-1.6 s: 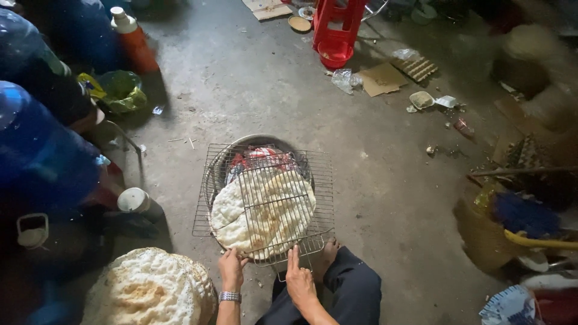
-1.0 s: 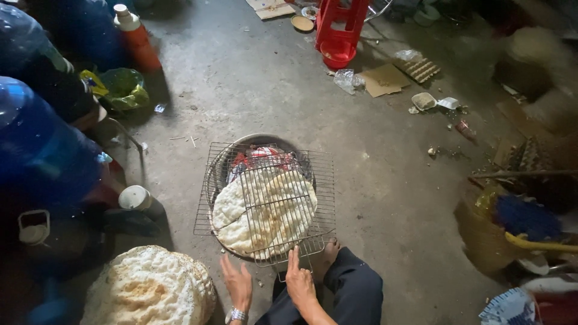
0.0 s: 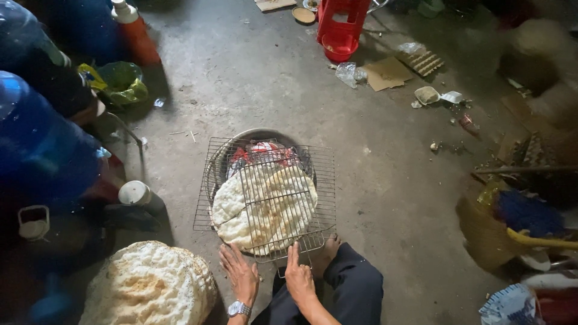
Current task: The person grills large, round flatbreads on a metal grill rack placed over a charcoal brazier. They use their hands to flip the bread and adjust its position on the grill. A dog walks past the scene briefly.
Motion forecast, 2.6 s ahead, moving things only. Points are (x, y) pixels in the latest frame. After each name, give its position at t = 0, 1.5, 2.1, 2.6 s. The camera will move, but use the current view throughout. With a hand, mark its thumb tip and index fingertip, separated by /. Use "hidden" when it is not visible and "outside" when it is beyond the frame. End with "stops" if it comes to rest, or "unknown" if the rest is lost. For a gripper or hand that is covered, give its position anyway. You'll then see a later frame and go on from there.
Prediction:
puffed toasted flatbread: (264, 209) (259, 169) (112, 304) (129, 310)
small wire rack with handle: (280, 208) (291, 119) (212, 257) (209, 246)
left hand: (253, 264)/(230, 244) (236, 201)/(234, 192) outside outside
right hand: (301, 269)/(290, 247) (317, 118)/(315, 91) (294, 253)/(295, 223) (294, 267)/(294, 238)

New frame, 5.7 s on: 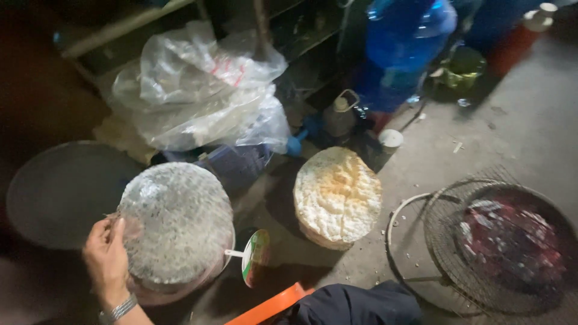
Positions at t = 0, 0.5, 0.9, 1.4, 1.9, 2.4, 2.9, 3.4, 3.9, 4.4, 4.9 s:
translucent sesame flatbread: (175, 223) (412, 299) outside outside outside (445, 257) (413, 213) (469, 235) stops
small wire rack with handle: (492, 271) (492, 271) (492, 271) (492, 271) (492, 271) (492, 271) (513, 286) (546, 281) (507, 278) (498, 269) (489, 264)
left hand: (123, 223)/(121, 220) (366, 227)/(367, 221) (461, 290)/(454, 295) (447, 318)/(446, 321) (365, 303)/(372, 285) (385, 262)/(380, 253) (363, 209)/(362, 208) (418, 236)/(418, 235) (411, 252)/(414, 246) (433, 247)/(445, 244) (397, 260)/(408, 260)

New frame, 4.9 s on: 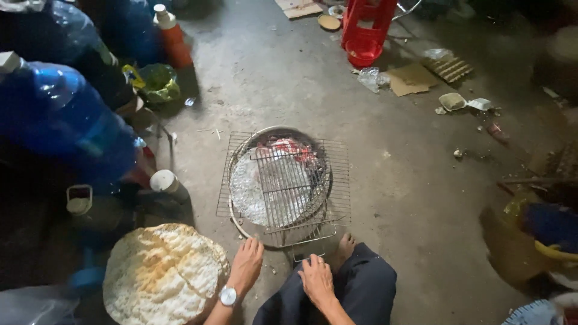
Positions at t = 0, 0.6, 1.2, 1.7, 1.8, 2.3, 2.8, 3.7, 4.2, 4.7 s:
left hand: (255, 256)/(260, 246) (246, 286)/(250, 284) (255, 275)/(258, 274) (263, 276)/(266, 274) (264, 276)/(269, 268) (263, 279)/(270, 271) (268, 271)/(270, 266) (268, 273)/(266, 273) (263, 271)/(268, 262) (244, 266)/(255, 239)
right hand: (299, 274)/(305, 267) (319, 290)/(320, 292) (317, 289)/(316, 287) (317, 284)/(320, 285) (317, 280)/(320, 278) (319, 280)/(320, 273) (315, 286)/(314, 287) (315, 302)/(316, 284) (310, 291)/(311, 280) (318, 275)/(322, 261)

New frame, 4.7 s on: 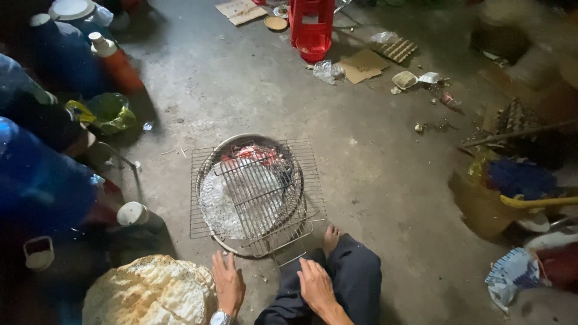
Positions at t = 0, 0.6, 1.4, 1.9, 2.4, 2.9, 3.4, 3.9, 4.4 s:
translucent sesame flatbread: (241, 199) (241, 199) (237, 187) (246, 204) (246, 198) stops
small wire rack with handle: (263, 200) (264, 202) (264, 186) (260, 137) (265, 193) (268, 200) (266, 201) stops
left hand: (224, 282)/(230, 252) (238, 242)/(224, 221) (228, 210)/(234, 203) (214, 225)/(223, 225) (219, 221)/(215, 226) (228, 263)/(228, 261) (234, 260)/(234, 259) (238, 256)/(235, 252) (239, 256)/(234, 248)
right hand: (297, 274)/(299, 260) (289, 271)/(282, 254) (282, 224)/(280, 207) (278, 138)/(267, 124) (284, 257)/(281, 232) (287, 266)/(286, 243) stops

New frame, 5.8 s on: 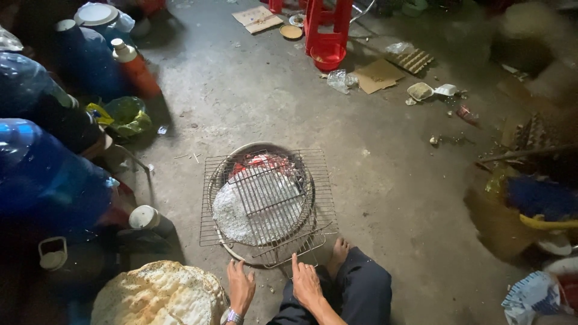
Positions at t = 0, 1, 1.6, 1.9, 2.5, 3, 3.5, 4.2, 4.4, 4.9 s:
translucent sesame flatbread: (257, 206) (257, 206) (257, 206) (257, 206) (253, 194) (258, 213) (262, 205) stops
small wire rack with handle: (275, 210) (276, 210) (276, 208) (282, 203) (280, 181) (278, 141) (280, 198) (278, 209) stops
left hand: (252, 271)/(245, 260) (249, 277)/(242, 266) (250, 273)/(237, 259) (263, 254)/(251, 234) (272, 226)/(275, 208) (227, 239)/(221, 227) (250, 237)/(250, 240) (247, 256)/(238, 242) (240, 258)/(241, 229) (255, 245)/(246, 223)
right hand: (298, 278)/(293, 254) (299, 277)/(295, 253) (296, 277)/(295, 252) (296, 261)/(296, 240) (306, 211)/(292, 200) (295, 135)/(281, 121) (301, 259)/(290, 233) (298, 275)/(295, 253) stops

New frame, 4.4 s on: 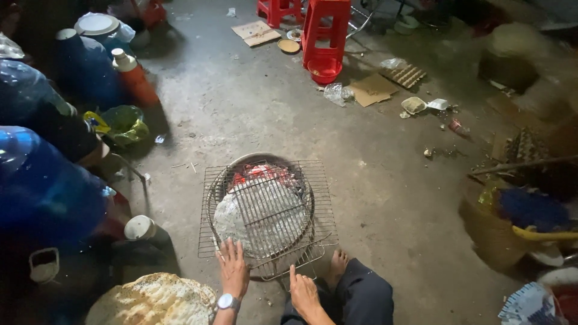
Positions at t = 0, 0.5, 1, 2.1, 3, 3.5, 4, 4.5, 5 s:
translucent sesame flatbread: (259, 217) (259, 217) (259, 217) (282, 202) (250, 223) stops
small wire rack with handle: (275, 219) (274, 220) (275, 220) (281, 161) (277, 222) stops
left hand: (237, 270)/(238, 240) (252, 257)/(244, 234) (248, 258)/(244, 235) (253, 213)/(258, 213) (212, 238)/(209, 233) (221, 295)/(225, 264) (228, 283)/(232, 252) (231, 273)/(236, 243) (233, 269)/(239, 241)
right hand: (297, 287)/(292, 265) (296, 287)/(290, 266) (294, 285)/(291, 266) (307, 165)/(299, 151) (298, 286)/(294, 263) stops

